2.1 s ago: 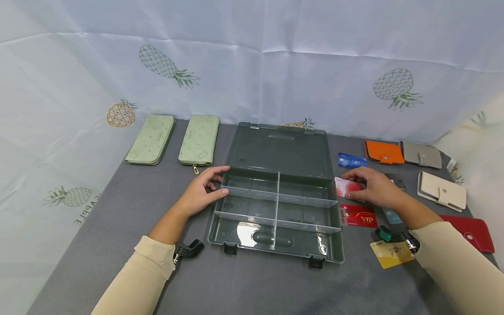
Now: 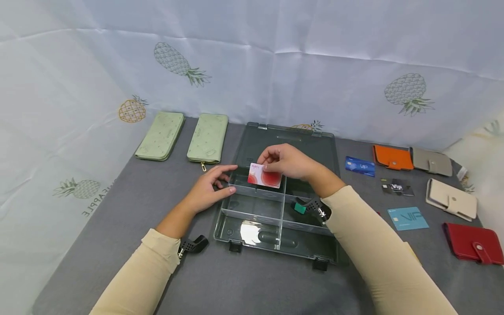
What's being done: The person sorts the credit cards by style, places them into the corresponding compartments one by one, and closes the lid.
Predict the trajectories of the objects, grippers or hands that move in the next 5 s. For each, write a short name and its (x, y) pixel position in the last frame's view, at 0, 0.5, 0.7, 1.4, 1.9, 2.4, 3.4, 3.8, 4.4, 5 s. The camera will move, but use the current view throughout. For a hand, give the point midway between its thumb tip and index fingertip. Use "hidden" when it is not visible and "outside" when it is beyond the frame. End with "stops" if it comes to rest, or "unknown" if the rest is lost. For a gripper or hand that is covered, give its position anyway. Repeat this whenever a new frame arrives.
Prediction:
pink and white card with red circle: (265, 177) (254, 185) stops
dark blue VIP card: (360, 166) (360, 166) (360, 166) (360, 166) (360, 166) (359, 166) (362, 172) (366, 174) (333, 182) (314, 193)
right hand: (262, 167) (251, 178) (250, 180) (261, 177) (312, 158) (353, 157) (356, 165) (358, 161) (321, 169) (302, 185)

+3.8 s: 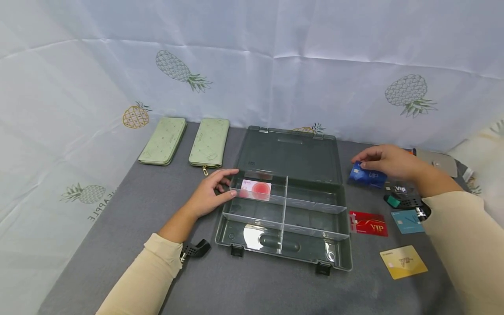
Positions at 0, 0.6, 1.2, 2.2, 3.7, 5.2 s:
dark blue VIP card: (368, 176) (333, 185) (314, 196) (313, 200) stops
black VIP card: (401, 189) (401, 189) (401, 189) (401, 189) (397, 185) (355, 194)
right hand: (359, 163) (321, 172) (303, 188) (324, 188) (393, 187) (357, 183)

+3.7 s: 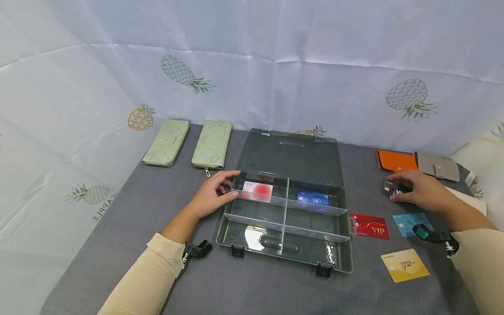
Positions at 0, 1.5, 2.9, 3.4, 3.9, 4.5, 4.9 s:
black VIP card: (398, 188) (355, 196) (265, 206) (256, 214) stops
right hand: (394, 191) (357, 186) (262, 197) (252, 211) (253, 211) (301, 208) (345, 210)

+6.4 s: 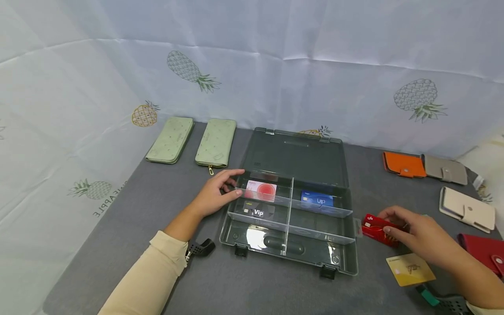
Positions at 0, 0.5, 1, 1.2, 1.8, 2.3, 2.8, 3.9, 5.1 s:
red VIP card: (380, 230) (393, 219) (361, 214) (347, 215) (323, 223) (320, 226) (327, 227) stops
right hand: (385, 229) (397, 212) (364, 205) (348, 205) (323, 214) (319, 221) (340, 215) (413, 229) (409, 214)

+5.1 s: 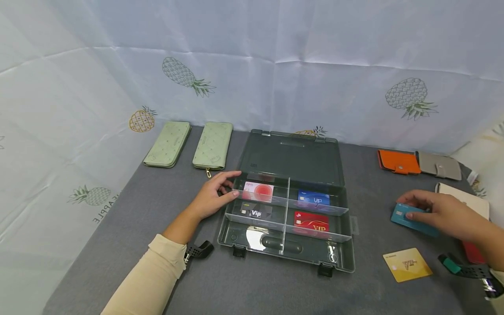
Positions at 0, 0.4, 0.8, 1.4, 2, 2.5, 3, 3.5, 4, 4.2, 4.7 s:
light blue VIP card: (415, 220) (396, 213) (365, 210) (304, 216) (264, 225) (256, 240) stops
right hand: (404, 211) (387, 202) (356, 201) (293, 207) (255, 216) (245, 234) (244, 239) (276, 243) (344, 245) (373, 245) (405, 269)

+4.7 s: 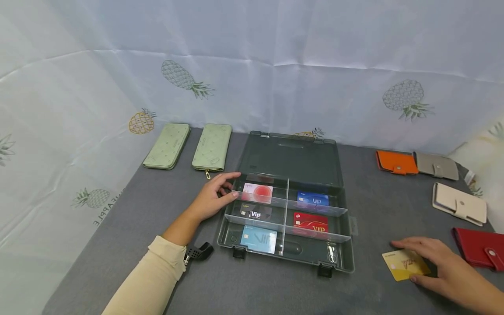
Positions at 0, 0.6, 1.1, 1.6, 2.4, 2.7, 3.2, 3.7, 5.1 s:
gold VIP card: (406, 264) (404, 258) (385, 245) (341, 241) (312, 253) (313, 249) stops
gray plastic organizer box lid: (291, 158) (291, 158) (291, 158) (291, 158) (291, 158) (291, 158) (291, 158) (290, 159) (298, 140)
left hand: (238, 185) (238, 185) (238, 185) (238, 185) (238, 185) (237, 185) (236, 178) (243, 165) (236, 146)
right hand: (404, 269) (400, 256) (384, 237) (343, 232) (313, 252) (323, 243) (347, 188) (339, 174) (357, 158)

